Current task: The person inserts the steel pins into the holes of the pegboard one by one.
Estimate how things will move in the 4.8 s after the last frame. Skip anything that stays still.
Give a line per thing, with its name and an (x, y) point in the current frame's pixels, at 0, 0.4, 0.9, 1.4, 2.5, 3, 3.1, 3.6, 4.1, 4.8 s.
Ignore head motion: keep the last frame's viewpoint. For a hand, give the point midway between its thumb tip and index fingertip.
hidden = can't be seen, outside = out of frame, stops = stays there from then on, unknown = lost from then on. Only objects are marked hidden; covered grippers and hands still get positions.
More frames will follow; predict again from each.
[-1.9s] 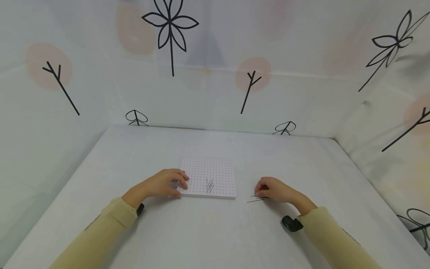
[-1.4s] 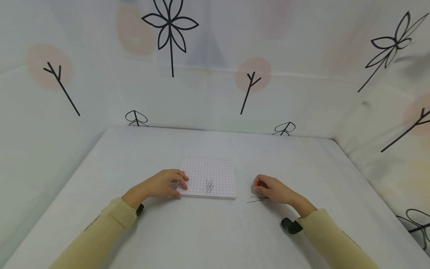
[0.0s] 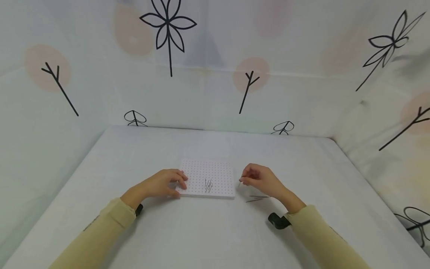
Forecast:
thin steel pin: (240, 183) (234, 182) (226, 182) (220, 183) (213, 183) stops
right hand: (249, 181) (243, 180) (236, 179) (230, 180) (221, 182) (222, 183) (225, 184) (234, 185) (243, 186) (253, 189)

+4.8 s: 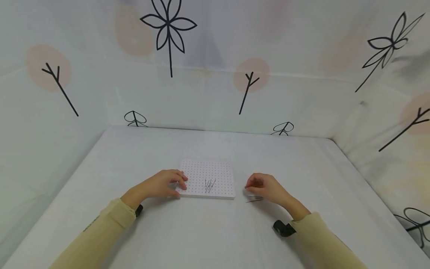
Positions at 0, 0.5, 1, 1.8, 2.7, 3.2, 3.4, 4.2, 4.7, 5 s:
thin steel pin: (256, 197) (256, 197) (256, 197) (256, 198) (250, 187) (244, 187) (242, 186) (229, 185) (222, 184) (217, 185)
right hand: (253, 190) (261, 194) (261, 197) (262, 198) (256, 187) (252, 186) (250, 185) (238, 183) (231, 183) (227, 185)

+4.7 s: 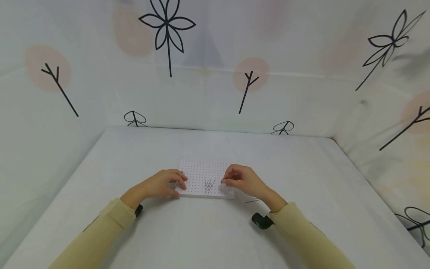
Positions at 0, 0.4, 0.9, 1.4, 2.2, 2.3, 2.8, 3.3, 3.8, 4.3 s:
thin steel pin: (221, 184) (217, 185) (214, 186) (213, 187) (213, 186) (213, 186) hidden hidden hidden hidden
right hand: (231, 183) (226, 184) (222, 186) (220, 188) (233, 190) (235, 190) (242, 191) (249, 193) (258, 196) (265, 198)

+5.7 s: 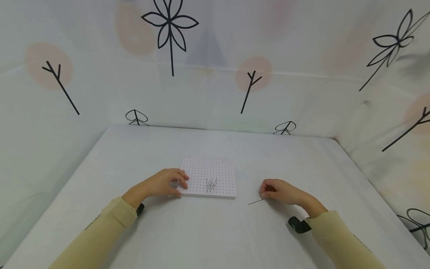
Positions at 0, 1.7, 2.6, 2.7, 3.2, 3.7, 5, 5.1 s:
thin steel pin: (261, 197) (240, 186) (227, 186) (226, 186) (219, 189) (214, 189) stops
right hand: (268, 196) (249, 184) (236, 185) (235, 185) (228, 189) (222, 190) stops

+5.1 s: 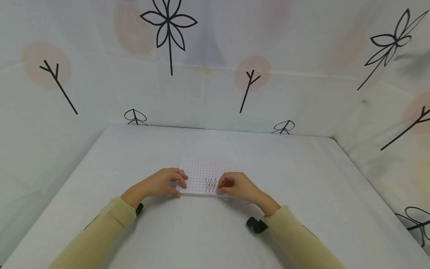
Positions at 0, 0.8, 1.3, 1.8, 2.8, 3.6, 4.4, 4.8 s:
thin steel pin: (250, 203) (250, 203) (250, 203) (250, 203) (253, 200) (249, 193) (237, 188) (232, 186)
right hand: (225, 191) (243, 194) (254, 196) (260, 202) (258, 200) (253, 190) (246, 186) (242, 184)

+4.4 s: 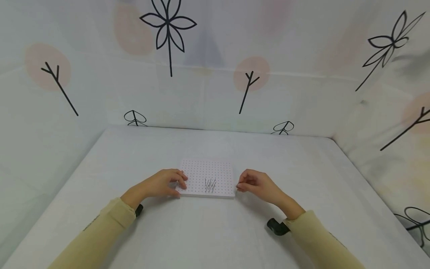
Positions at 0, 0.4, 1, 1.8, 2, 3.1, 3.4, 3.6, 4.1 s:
thin steel pin: (236, 189) (232, 187) (223, 185) (217, 184) (216, 184) (215, 183) (215, 183) (216, 182) hidden
right hand: (245, 187) (241, 185) (234, 183) (225, 181) stops

